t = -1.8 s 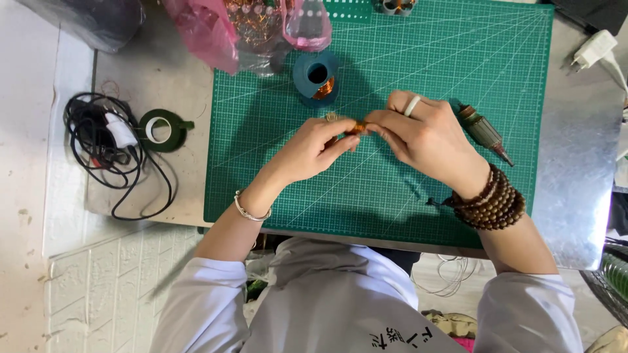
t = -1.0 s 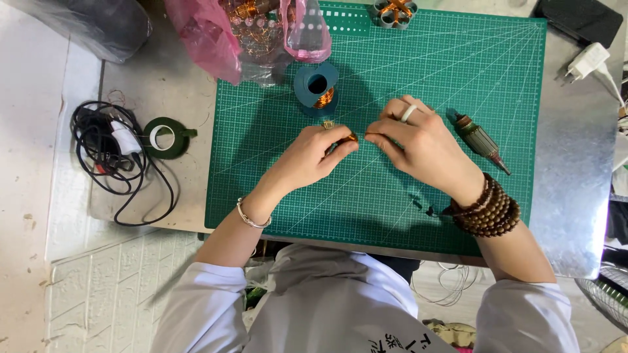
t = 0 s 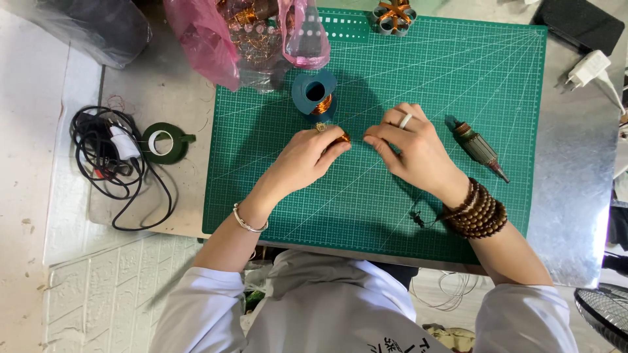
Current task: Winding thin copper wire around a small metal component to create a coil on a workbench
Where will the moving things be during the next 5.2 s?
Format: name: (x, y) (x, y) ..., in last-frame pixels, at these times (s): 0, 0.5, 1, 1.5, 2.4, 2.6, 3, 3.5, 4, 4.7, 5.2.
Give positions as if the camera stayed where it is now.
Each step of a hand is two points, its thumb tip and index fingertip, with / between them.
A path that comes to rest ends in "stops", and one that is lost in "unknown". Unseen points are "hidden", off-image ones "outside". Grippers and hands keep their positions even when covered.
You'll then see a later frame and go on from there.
coiled thin copper wire: (343, 138) (323, 111) (326, 109) (350, 126) (312, 98) (320, 95) (335, 130) (309, 132) (320, 134) (330, 113) (349, 139)
left hand: (347, 145)/(344, 148) (323, 125)/(339, 107) (328, 125)/(340, 102) (344, 150)/(350, 128) (306, 116)/(325, 85) (328, 130)/(327, 78) (340, 140)/(337, 137) (303, 125)/(296, 144) (334, 129)/(330, 152) (324, 124)/(347, 109) (350, 145)/(347, 146)
right hand: (365, 136)/(371, 138) (354, 147)/(355, 152) (347, 158)/(354, 168) (356, 161)/(365, 172) (372, 146)/(375, 158) (364, 160)/(367, 172) (371, 153)/(382, 168) (405, 115)/(414, 134) (368, 153)/(358, 114) (353, 149)/(349, 147) (368, 141)/(364, 139)

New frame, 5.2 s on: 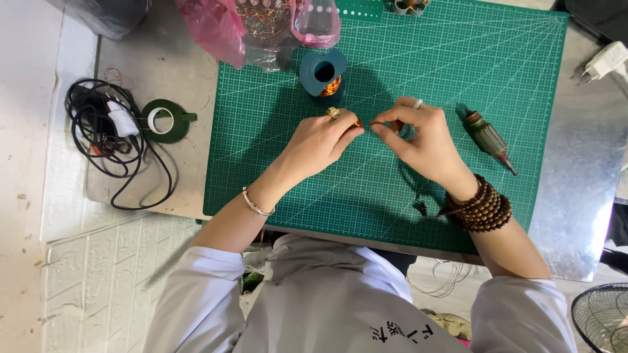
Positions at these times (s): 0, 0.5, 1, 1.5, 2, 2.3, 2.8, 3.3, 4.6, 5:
coiled thin copper wire: (357, 124) (359, 128) (351, 123) (354, 130) (351, 128) (355, 131) (355, 109) (355, 117) (351, 120) (356, 123)
left hand: (359, 130)/(355, 131) (358, 128)/(360, 145) (347, 117)/(355, 136) (351, 122)/(357, 144) (346, 117)/(351, 142) (349, 121)/(353, 145) (354, 129)/(373, 101) (360, 128)/(357, 127) (356, 129)/(352, 139) (363, 133)/(359, 139)
right hand: (377, 127)/(374, 124) (381, 121)/(378, 120) (382, 129)/(381, 100) (387, 126)/(381, 120) (387, 121)/(389, 120) (379, 123)/(372, 118) (371, 135)/(368, 134) (373, 131)/(373, 135) (373, 137)/(378, 126) (373, 134)/(376, 128)

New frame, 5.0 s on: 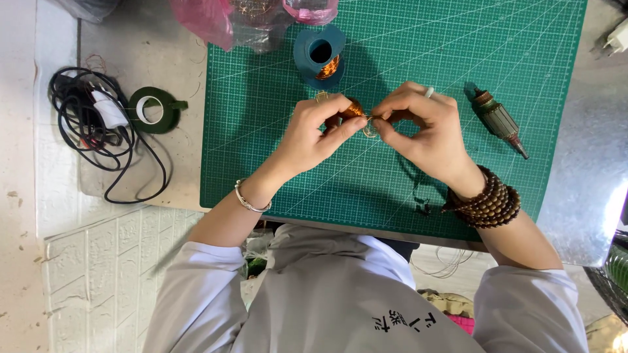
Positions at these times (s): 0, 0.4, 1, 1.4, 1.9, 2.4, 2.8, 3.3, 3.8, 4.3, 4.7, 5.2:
coiled thin copper wire: (354, 109) (349, 104) (344, 102) (348, 105) (350, 108) (349, 108) (353, 110) (356, 114) (357, 113) (353, 107) (339, 105) (339, 125)
left hand: (362, 120)/(358, 126) (358, 113)/(352, 119) (352, 111)/(353, 119) (358, 114)/(354, 119) (359, 119)/(358, 124) (358, 120)/(353, 120) (358, 121)/(353, 121) (361, 128)/(359, 125) (362, 125)/(362, 129) (356, 117)/(361, 122) (348, 113)/(344, 128) (354, 134)/(332, 148)
right hand: (373, 120)/(376, 113) (383, 123)/(377, 105) (382, 127)/(372, 119) (379, 133)/(379, 130) (385, 121)/(379, 125) (383, 118)/(376, 94) (365, 125)/(369, 104) (376, 122)/(373, 109) (370, 125)/(368, 113) (376, 115)/(379, 112) (386, 111)/(385, 109) (397, 109)/(393, 112)

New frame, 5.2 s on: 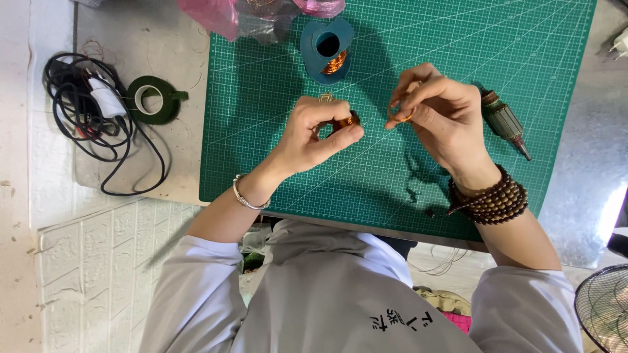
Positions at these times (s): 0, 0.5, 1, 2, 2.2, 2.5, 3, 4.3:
coiled thin copper wire: (346, 121) (344, 121) (343, 119) (347, 104) (351, 94) (369, 101) (364, 112) (358, 122)
left hand: (362, 130)/(338, 143) (358, 131)/(334, 143) (357, 129)/(335, 138) (343, 103)/(350, 131) (353, 117)/(373, 88) (352, 118)/(375, 105) (370, 128)/(364, 124) (370, 136)/(359, 139)
right hand: (407, 106)/(403, 109) (402, 118)/(396, 133) (390, 122)/(383, 111) (377, 123)/(368, 116) (373, 128)/(366, 117) (379, 127)/(373, 122) (397, 108)/(392, 107) (386, 126)/(388, 129)

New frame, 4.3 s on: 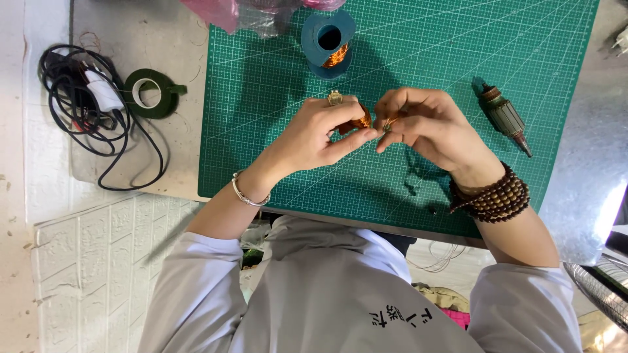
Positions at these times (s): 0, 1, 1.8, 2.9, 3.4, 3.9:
coiled thin copper wire: (360, 119) (353, 117) (370, 128) (372, 99) (381, 88) (381, 96)
left hand: (373, 133)/(361, 135) (370, 120)/(359, 141) (375, 121)/(364, 147) (360, 123)/(389, 85) (376, 134)/(392, 69) (378, 129)/(393, 90)
right hand: (389, 122)/(390, 126) (446, 125)/(422, 134) (414, 120)/(411, 105) (393, 108)/(416, 93) (394, 107)/(400, 105) (385, 114)/(421, 73)

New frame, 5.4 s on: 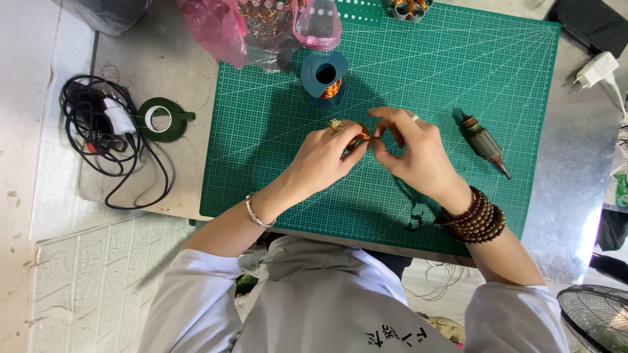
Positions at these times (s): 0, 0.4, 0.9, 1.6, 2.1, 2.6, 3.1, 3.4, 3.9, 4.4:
coiled thin copper wire: (360, 135) (357, 133) (350, 125) (352, 124) (351, 122) (346, 141) (354, 126) (353, 120) (370, 121) (358, 127)
left hand: (366, 144)/(364, 137) (364, 143)/(359, 139) (363, 132)/(352, 135) (361, 132)/(352, 133) (360, 133)/(351, 133) (367, 143)/(350, 150) (350, 120)/(355, 137) (349, 126)/(359, 135) (355, 137)/(379, 123) (366, 140)/(360, 139)
right hand: (380, 140)/(370, 114) (378, 145)/(370, 114) (363, 151)/(366, 108) (365, 158)/(360, 123) (372, 152)/(366, 114) (383, 136)/(371, 120) (377, 145)/(371, 114) (374, 153)/(366, 120) (373, 161)/(364, 134) (375, 169)/(356, 136)

